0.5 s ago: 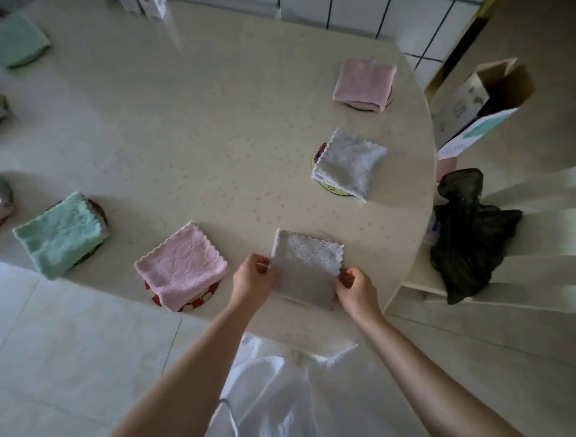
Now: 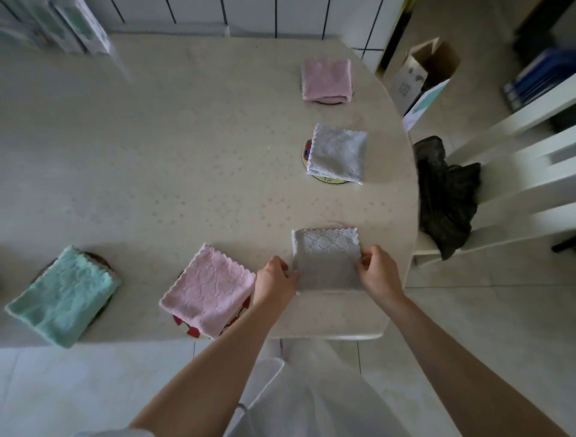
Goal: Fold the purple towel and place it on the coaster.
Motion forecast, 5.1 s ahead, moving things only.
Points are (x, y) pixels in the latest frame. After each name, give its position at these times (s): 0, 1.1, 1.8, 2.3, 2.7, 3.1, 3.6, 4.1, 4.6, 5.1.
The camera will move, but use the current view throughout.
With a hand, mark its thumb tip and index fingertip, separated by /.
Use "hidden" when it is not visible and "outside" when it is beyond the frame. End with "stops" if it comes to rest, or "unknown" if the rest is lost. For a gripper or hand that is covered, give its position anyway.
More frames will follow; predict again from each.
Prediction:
folded green towel: (63, 296) (63, 296) (63, 296) (63, 296) (63, 296) (63, 296) (54, 297) (37, 282) (58, 282) (57, 292)
left hand: (292, 273)/(287, 271) (202, 319)/(205, 326) (179, 302)/(176, 299) (180, 321)/(166, 312) (122, 317)/(119, 311) (36, 332)/(31, 329) (53, 336)/(59, 338) (20, 310)/(34, 318) (24, 304)/(23, 295) (24, 313)/(19, 317)
right hand: (358, 263)/(363, 259) (244, 272)/(249, 274) (234, 309)/(241, 309) (242, 309)/(248, 299) (197, 288)/(202, 272) (108, 290)/(121, 275) (85, 278)/(96, 289) (66, 262)/(62, 262) (95, 301)/(99, 300) (97, 314)/(108, 315)

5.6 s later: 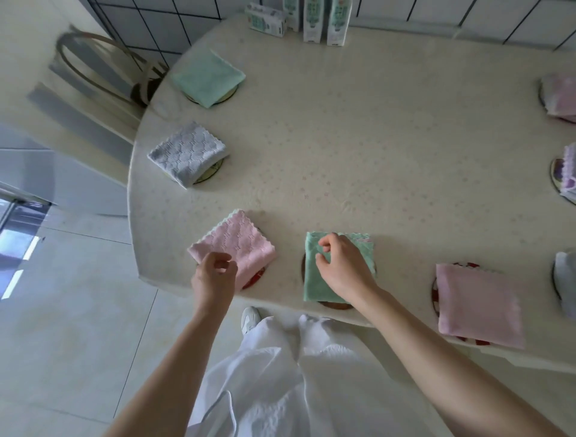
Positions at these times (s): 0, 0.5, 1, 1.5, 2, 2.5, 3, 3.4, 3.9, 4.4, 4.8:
folded pink towel: (234, 248) (234, 252) (230, 246) (243, 254) (242, 258) (253, 269) stops
left hand: (230, 263)/(230, 257) (223, 286)/(216, 284) (218, 268)/(218, 265) (210, 259)/(209, 253) (199, 258)/(194, 250) (180, 190)/(182, 190) (188, 169)/(186, 179) (173, 161)/(172, 162) (170, 151)/(166, 150) (165, 132)/(160, 127) (187, 94)/(190, 97)
right hand: (320, 252)/(322, 243) (258, 237)/(272, 231) (244, 238)/(255, 242) (248, 270)/(257, 272) (265, 251)/(274, 251) (228, 159)/(235, 157) (213, 137)/(219, 145) (215, 143)/(214, 149) (214, 164)/(218, 167) (240, 138)/(240, 135) (241, 78)/(254, 77)

